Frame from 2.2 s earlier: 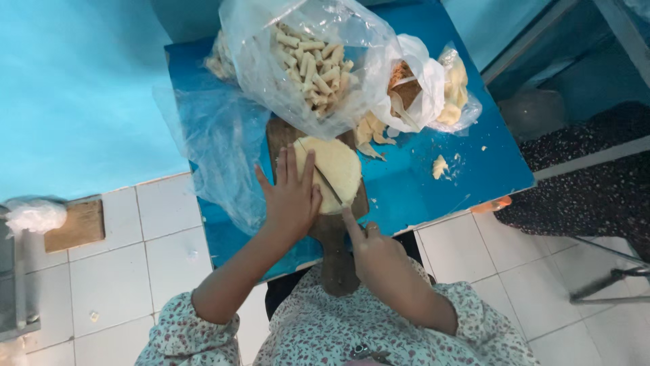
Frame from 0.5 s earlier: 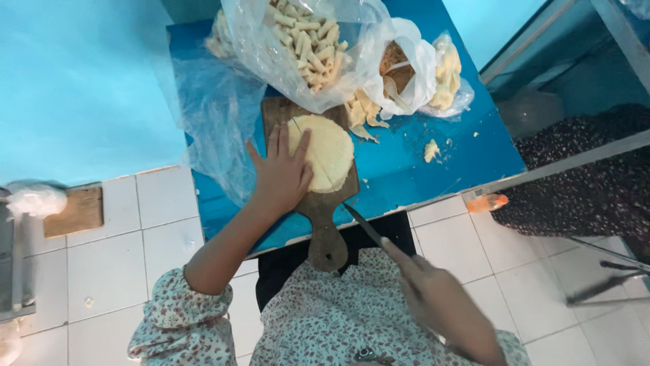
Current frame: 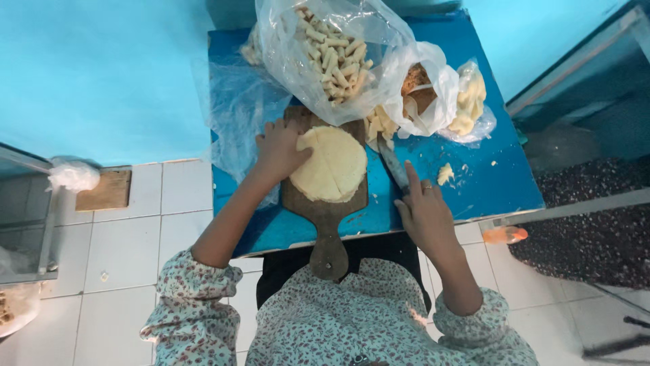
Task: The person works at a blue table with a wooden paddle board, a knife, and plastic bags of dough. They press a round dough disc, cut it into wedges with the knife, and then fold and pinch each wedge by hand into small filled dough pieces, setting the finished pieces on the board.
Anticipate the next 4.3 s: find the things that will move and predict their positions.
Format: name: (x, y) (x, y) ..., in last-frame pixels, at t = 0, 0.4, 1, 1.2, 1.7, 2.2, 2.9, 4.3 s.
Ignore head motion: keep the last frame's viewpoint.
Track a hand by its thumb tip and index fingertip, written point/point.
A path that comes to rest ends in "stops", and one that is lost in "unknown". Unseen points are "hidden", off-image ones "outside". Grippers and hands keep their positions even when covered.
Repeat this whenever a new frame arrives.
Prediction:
knife with wooden handle: (404, 186) (411, 191) (421, 198) stops
stack of pale dough sheets: (328, 165) (338, 167) (352, 171) (357, 173) (353, 179) (399, 182) (395, 194) (363, 184)
left hand: (314, 151)/(302, 129) (339, 158)/(332, 132) (362, 155)/(356, 139) (370, 159)/(368, 145) (378, 172)/(374, 161) (401, 177)/(396, 169) (392, 209)/(395, 196) (358, 191)/(353, 178)
right hand: (398, 203)/(410, 160) (371, 172)/(356, 147) (365, 154)/(361, 137) (378, 158)/(374, 145) (416, 162)/(415, 151) (494, 192)/(515, 165) (425, 198)/(436, 167) (391, 190)/(385, 160)

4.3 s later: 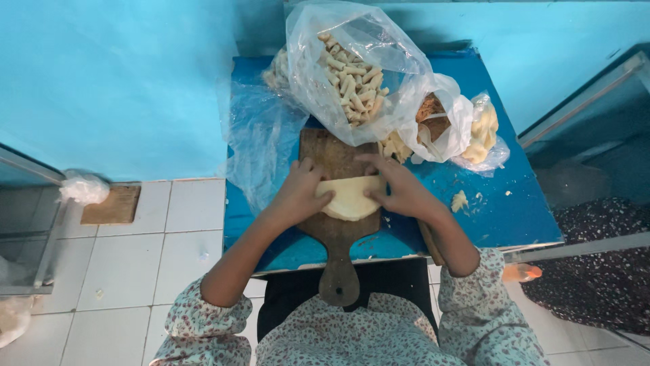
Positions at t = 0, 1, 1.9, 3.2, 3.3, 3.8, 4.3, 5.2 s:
knife with wooden handle: (422, 224) (422, 224) (411, 197) (356, 203) (355, 203) (353, 201) (356, 200) (359, 196)
stack of pale dough sheets: (348, 196) (348, 186) (315, 160) (291, 147) (290, 146) (288, 142) (292, 143) (291, 137)
left hand: (329, 196)/(324, 180) (327, 180)/(323, 167) (339, 202)/(336, 160) (288, 187)/(286, 157) (288, 186)/(286, 156) (285, 184)/(283, 154) (290, 187)/(288, 157) (291, 182)/(292, 147)
right hand: (366, 195)/(358, 157) (371, 175)/(373, 144) (386, 199)/(403, 170) (307, 195)/(310, 156) (308, 194)/(308, 155) (303, 192)/(303, 153) (312, 193)/(309, 151) (319, 187)/(313, 148)

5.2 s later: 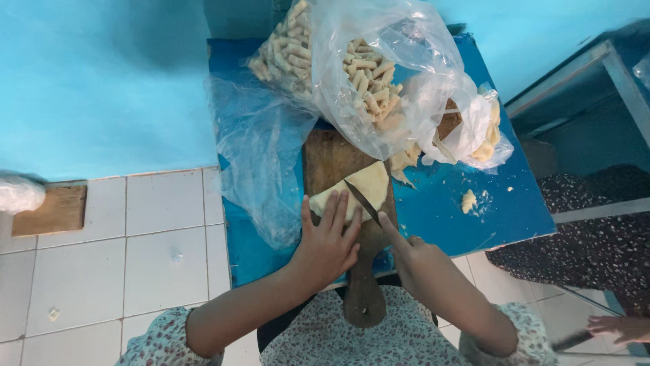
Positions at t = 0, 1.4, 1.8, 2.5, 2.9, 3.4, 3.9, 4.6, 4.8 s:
knife with wooden handle: (380, 222) (363, 223) (371, 225) (373, 222) (372, 222) (438, 240) (421, 200) (430, 205) (430, 205)
stack of pale dough sheets: (351, 194) (348, 195) (355, 198) (354, 190) (350, 187) (354, 188) (367, 184) (358, 185) (359, 181)
left hand: (355, 247)/(356, 208) (354, 248)/(353, 219) (355, 247)/(357, 216) (355, 239)/(358, 207) (351, 234)/(352, 200) (355, 229)/(353, 199) (361, 173)/(358, 172) (364, 161)/(363, 157) (361, 150)/(360, 145)
right hand: (395, 257)/(386, 213) (380, 260)/(374, 215) (392, 266)/(383, 221) (398, 265)/(386, 217) (401, 269)/(388, 220) (447, 273)/(449, 224) (414, 203)/(414, 168) (366, 183)/(359, 154) (371, 172)/(366, 162)

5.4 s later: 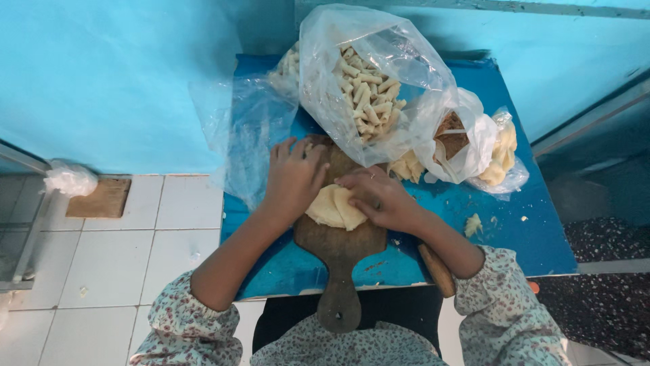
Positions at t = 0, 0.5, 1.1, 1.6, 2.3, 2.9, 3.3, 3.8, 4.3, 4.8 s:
stack of pale dough sheets: (336, 206) (347, 201) (341, 203) (341, 220) (325, 220) (317, 223) (323, 182) (326, 163) stops
wedge stack of dough sheets: (350, 207) (368, 198) (355, 200) (360, 218) (369, 216) (375, 217) (382, 211) (341, 208) (322, 204) (335, 205)
left hand: (323, 167)/(321, 148) (332, 198)/(324, 183) (334, 206)/(322, 185) (334, 222)/(335, 201) (332, 219)/(336, 200) (327, 221)/(333, 205) (332, 172)/(325, 156) (322, 148)/(314, 130) (327, 190)/(321, 184) (340, 209)/(323, 189)
right hand: (354, 203)/(340, 182) (375, 198)/(361, 183) (355, 200)/(336, 166) (357, 221)/(333, 172) (371, 220)/(349, 173) (378, 223)/(354, 176) (386, 220)/(362, 172) (356, 210)/(343, 174) (348, 219)/(340, 197) (345, 213)/(345, 181)

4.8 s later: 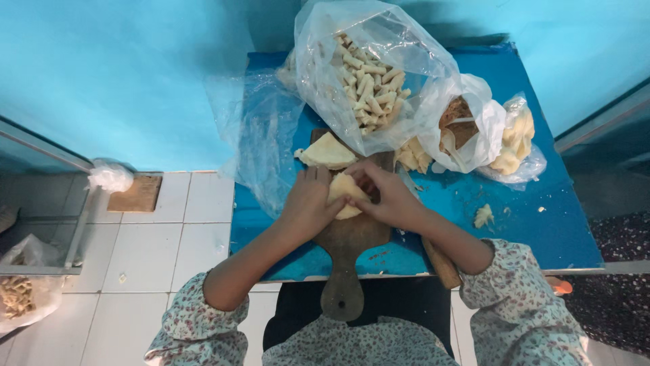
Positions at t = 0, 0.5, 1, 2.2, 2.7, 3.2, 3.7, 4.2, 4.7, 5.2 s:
wedge stack of dough sheets: (345, 196) (332, 154) hidden hidden hidden hidden hidden hidden hidden hidden
thin translucent dough wedge: hidden hidden hidden hidden (342, 196) (330, 241) stops
thin creased dough piece: hidden hidden hidden hidden (333, 189) (336, 201) (340, 226) stops
thin triangular dough sheet: hidden hidden hidden hidden (328, 173) (320, 166) (352, 199) (371, 177) (372, 185) (361, 181)
left hand: (346, 199)/(330, 180) (333, 150)/(325, 130) (327, 169)/(328, 157) (312, 138)/(311, 138) (328, 153)/(326, 155) (323, 147)/(322, 150) (357, 183)/(361, 180) (356, 190)/(360, 182) (363, 200)/(364, 186) (334, 170)/(347, 140)
right hand: (350, 203)/(349, 172) (364, 184)/(364, 163) (368, 182)/(364, 167) (358, 187)/(358, 180) (360, 230)/(348, 222) (347, 207)/(338, 187) (368, 192)/(372, 159) (389, 179)/(386, 170) (376, 187)/(371, 161) (372, 173)/(374, 156)

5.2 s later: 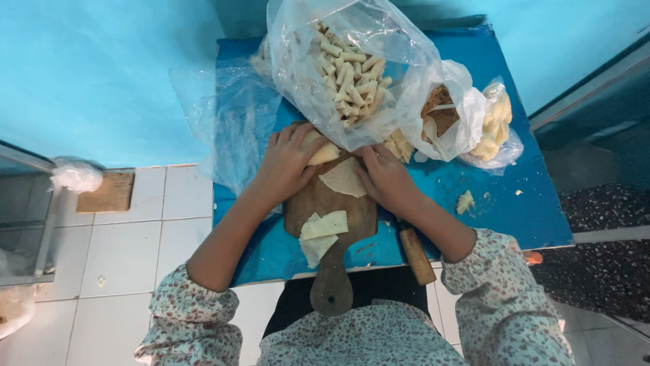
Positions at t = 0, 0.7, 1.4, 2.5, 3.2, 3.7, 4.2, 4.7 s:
stack of pale dough sheets: (318, 150) (314, 151) (303, 143) stops
thin creased dough piece: (325, 224) (325, 224) (325, 224) (337, 218) (343, 198) (345, 180) (346, 189) (349, 176)
thin triangular dough sheet: (344, 178) (339, 173) (343, 169) (349, 157) stops
left hand: (315, 167)/(328, 136) (324, 170)/(322, 138) (329, 176)/(327, 170) (334, 223)/(330, 209) (334, 205)/(332, 190) (334, 184)/(326, 176) (343, 183)/(349, 158) (339, 171)/(343, 148)
right hand: (355, 169)/(356, 151) (358, 178)/(354, 162) (359, 183)/(355, 167) (358, 189)/(360, 171) (355, 196)/(354, 171) (360, 181)/(360, 158) (360, 195)/(358, 158) (359, 177)/(362, 146)

